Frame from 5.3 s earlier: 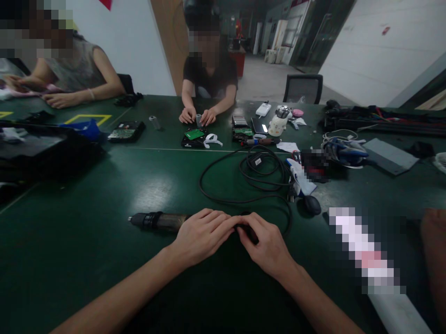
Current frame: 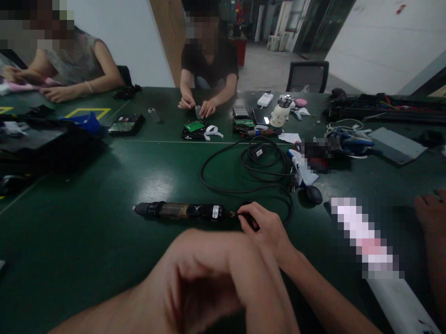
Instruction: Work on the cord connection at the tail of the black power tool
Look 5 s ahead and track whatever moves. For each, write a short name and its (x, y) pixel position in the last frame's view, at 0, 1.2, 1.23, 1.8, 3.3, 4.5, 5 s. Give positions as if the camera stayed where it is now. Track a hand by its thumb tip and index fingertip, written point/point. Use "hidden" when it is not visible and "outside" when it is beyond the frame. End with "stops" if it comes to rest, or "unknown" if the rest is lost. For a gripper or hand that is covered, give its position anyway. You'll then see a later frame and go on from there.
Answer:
left hand: outside/(284, 325) (231, 218)/(239, 212) (231, 218)/(239, 212) (234, 219)/(239, 215) (232, 218)/(239, 213) (234, 219)/(237, 217) (236, 218)/(233, 217)

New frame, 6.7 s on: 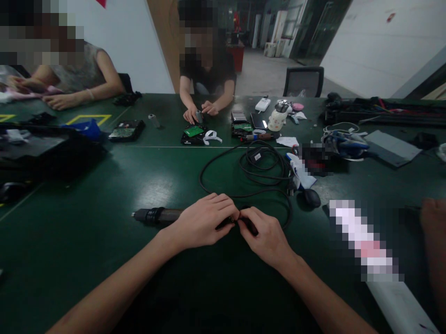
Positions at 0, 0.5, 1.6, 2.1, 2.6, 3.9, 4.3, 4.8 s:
left hand: (232, 223)/(234, 221) (227, 203)/(227, 209) (227, 210)/(235, 216) (230, 221)/(235, 217) (233, 222)/(236, 216) (232, 226)/(238, 221) (233, 227)/(232, 219) (230, 223)/(232, 216)

